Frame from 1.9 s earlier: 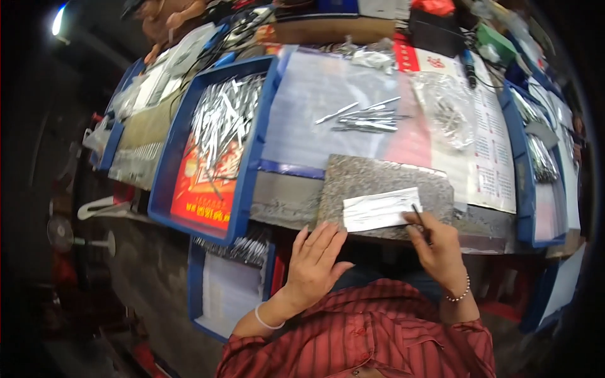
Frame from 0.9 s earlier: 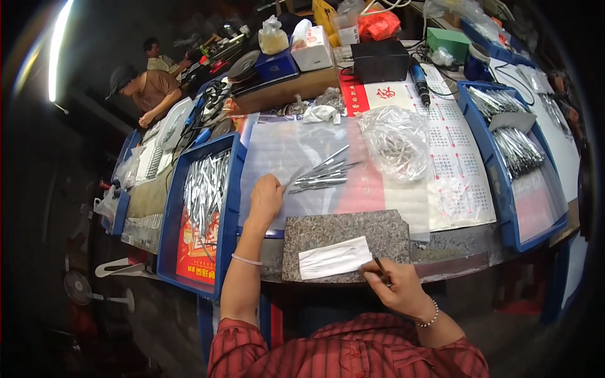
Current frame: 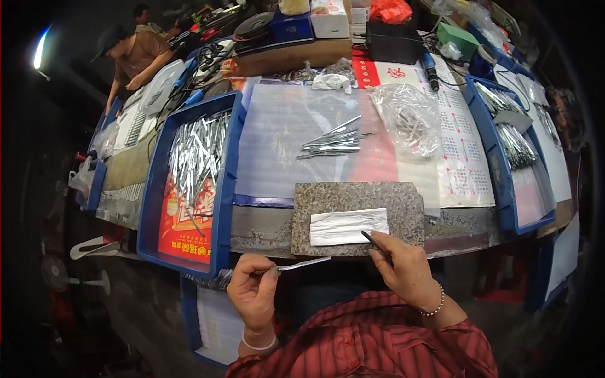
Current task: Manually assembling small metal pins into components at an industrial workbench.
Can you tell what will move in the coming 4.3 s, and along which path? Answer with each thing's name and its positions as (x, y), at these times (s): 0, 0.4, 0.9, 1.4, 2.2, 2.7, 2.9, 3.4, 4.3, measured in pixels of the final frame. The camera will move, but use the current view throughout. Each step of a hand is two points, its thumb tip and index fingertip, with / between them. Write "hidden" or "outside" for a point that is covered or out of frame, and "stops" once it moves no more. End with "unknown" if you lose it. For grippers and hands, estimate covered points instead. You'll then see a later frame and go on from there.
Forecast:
dark-handled screwdriver: (375, 245) (440, 166) (411, 131) (390, 254) (399, 304) (383, 306) (379, 317) (403, 247) (405, 222)
slim silver metal component: (299, 265) (294, 288) (313, 298) (363, 280) (361, 289) (352, 287) (349, 284) (357, 239) (357, 232)
thin shiny metal strip: hidden hidden hidden (381, 297) (357, 281) (348, 282) (347, 282) hidden hidden
left hand: (275, 269)/(266, 265) (274, 287)/(266, 282) (295, 293)/(293, 290) (362, 282)/(368, 270) (338, 273)/(345, 263) (337, 273)/(344, 265) (336, 273)/(342, 266) (334, 242)/(334, 237) (331, 243)/(334, 231)
right hand: (374, 254)/(377, 239) (431, 179)/(431, 174) (412, 145)/(412, 140) (381, 294)/(356, 261) (377, 295)/(368, 282) (370, 300)/(359, 286) (365, 302)/(358, 290) (389, 252)/(387, 234) (397, 214)/(381, 210)

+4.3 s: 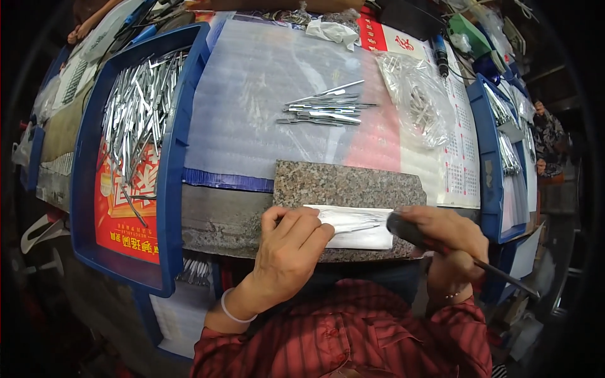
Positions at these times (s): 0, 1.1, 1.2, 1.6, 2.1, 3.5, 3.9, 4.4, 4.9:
dark-handled screwdriver: (452, 253) (423, 269) (394, 269) (405, 244) (425, 241) (328, 295) (312, 311) (400, 258) (400, 245)
slim silver metal component: (354, 229) (335, 233) (327, 232) (335, 230) (344, 282) (259, 300) (141, 266) hidden hidden
left hand: (321, 241)/(328, 229) (305, 240)/(310, 230) (305, 242)/(311, 233) (304, 236)/(308, 232) (297, 293)/(299, 295) (240, 310)/(242, 306) (148, 267)/(148, 265) (227, 300)/(223, 290) (306, 264)/(309, 241)
right hand: (450, 246)/(413, 225) (361, 264)/(356, 241) (352, 263)/(351, 244) (395, 242)/(390, 224) (408, 261)/(388, 259) (311, 301)/(301, 292) (307, 316)/(300, 309) (375, 260)/(372, 251) (388, 252)/(383, 241)

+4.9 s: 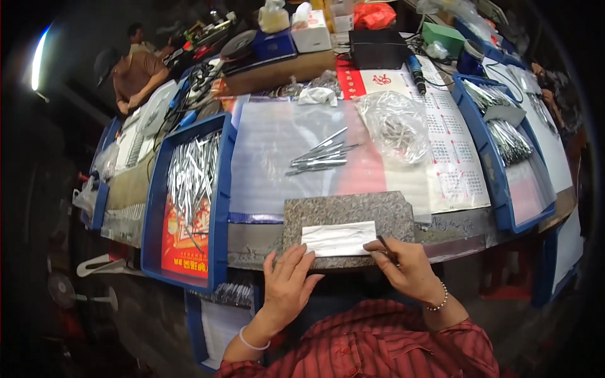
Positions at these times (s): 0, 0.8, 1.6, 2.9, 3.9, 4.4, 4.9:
dark-handled screwdriver: (388, 249) (397, 251) (400, 258) (380, 286) (420, 268) (446, 244) (438, 257)
slim silver metal component: (331, 137) (325, 125) (351, 303) (351, 288) (372, 294) (404, 263) (404, 253)
thin shiny metal strip: hidden hidden hidden hidden (382, 276) (411, 243) (403, 241)
left hand: (315, 272)/(312, 252) (320, 138)/(311, 138) (345, 319)/(345, 310) (347, 292)/(348, 284) (362, 278)/(361, 264) (381, 234)/(392, 228) (381, 225)/(392, 221)
right hand: (376, 256)/(371, 247) (381, 260)/(377, 253) (375, 292)/(371, 290) (368, 294)/(360, 272) (400, 288)/(389, 275) (429, 254)/(419, 239) (423, 259)/(416, 237)

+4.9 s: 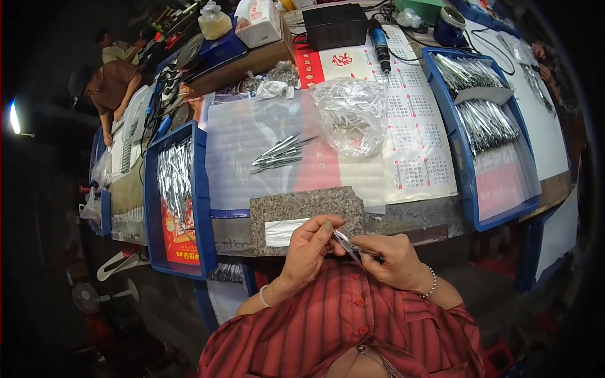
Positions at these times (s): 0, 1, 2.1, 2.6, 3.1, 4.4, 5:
dark-handled screwdriver: (376, 257) hidden (327, 244) (312, 251) (309, 237) (320, 236) (353, 236)
slim silver metal component: (349, 249) (299, 242) (303, 232) (305, 234) (292, 236) (292, 235) (304, 262)
left hand: (324, 226)/(338, 220) (284, 248)/(283, 243) (289, 241)/(286, 234) (290, 241)/(287, 234) (283, 242)/(280, 235) (274, 239)/(272, 236) (277, 263)/(273, 262)
right hand: (363, 257)/(354, 240) (306, 249)/(307, 237) (318, 241)/(315, 224) (306, 250)/(308, 230) (289, 237)/(294, 232) (305, 233)/(308, 229) (340, 244)/(328, 243)

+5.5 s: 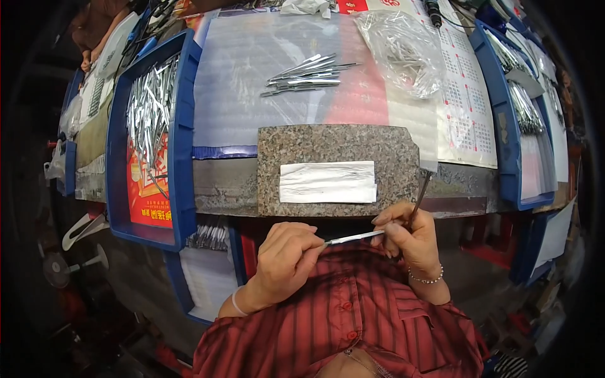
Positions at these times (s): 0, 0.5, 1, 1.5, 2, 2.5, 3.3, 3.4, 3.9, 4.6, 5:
dark-handled screwdriver: (417, 204) (411, 216) (371, 243) (333, 248) (303, 257) (360, 240) (405, 215) (402, 215) (379, 240) (381, 62) (382, 62)
slim silver metal component: (354, 237) (356, 239) (327, 261) (180, 248) hidden hidden hidden hidden hidden hidden hidden
slim silver metal component: hidden hidden hidden hidden hidden hidden hidden hidden (361, 245) (344, 260) (346, 265)
left hand: (320, 244)/(317, 242) (320, 249)/(323, 243) (311, 268)/(313, 264) (189, 246)/(186, 244) (233, 257)/(230, 251) (291, 60)/(286, 57) (351, 172)/(345, 145) (356, 189)/(352, 159) (351, 247)/(365, 237) (338, 255)/(347, 249) (342, 260)/(351, 252)
right hand: (388, 222)/(378, 221) (375, 234)/(372, 228) (343, 258)/(341, 251) (318, 258)/(316, 252) (308, 268)/(307, 260) (354, 253)/(351, 244) (380, 230)/(374, 219) (377, 232)/(371, 221) (367, 262)/(357, 253) (400, 71)/(399, 71) (407, 71)/(402, 68)

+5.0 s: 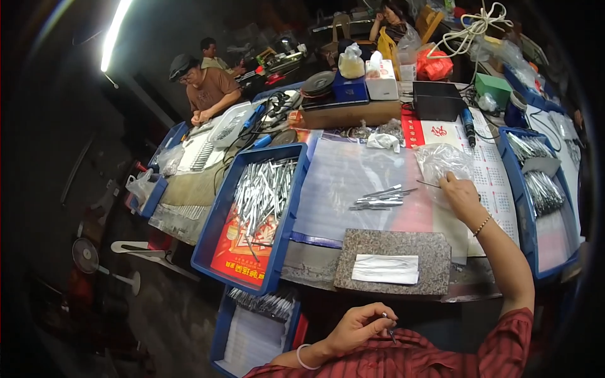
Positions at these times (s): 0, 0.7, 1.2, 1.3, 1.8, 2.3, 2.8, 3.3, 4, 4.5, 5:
dark-handled screwdriver: (433, 185) (487, 287) (446, 327) (443, 331) (427, 348) (409, 352) (395, 367) (406, 343) (448, 287) (426, 287) (383, 284)
slim silver metal component: (389, 327) (401, 325) (403, 326) (401, 325) (400, 323) (395, 317) (390, 338) (389, 308) (392, 272) (391, 272) (369, 267)
thin shiny metal strip: hidden (431, 295) (407, 314) (405, 314) (398, 316) (394, 315) hidden hidden hidden hidden hidden
left hand: (386, 323)/(394, 318) (397, 318)/(403, 312) (394, 307)/(403, 303) (392, 306)/(401, 303) (385, 304)/(398, 303) (387, 306)/(396, 307) (382, 337)/(389, 340) (379, 311)/(387, 303) (370, 278)/(376, 268) (368, 280)/(374, 270) (360, 278)/(363, 268)
right hand: (450, 190)/(447, 189) (448, 293)/(454, 287) (419, 327)/(418, 319) (419, 328)/(417, 319) (412, 331)/(412, 320) (402, 334)/(401, 322) (406, 345)/(399, 338) (408, 319)/(400, 310) (427, 276)/(424, 268) (396, 277)/(403, 269) (363, 284)/(373, 267)

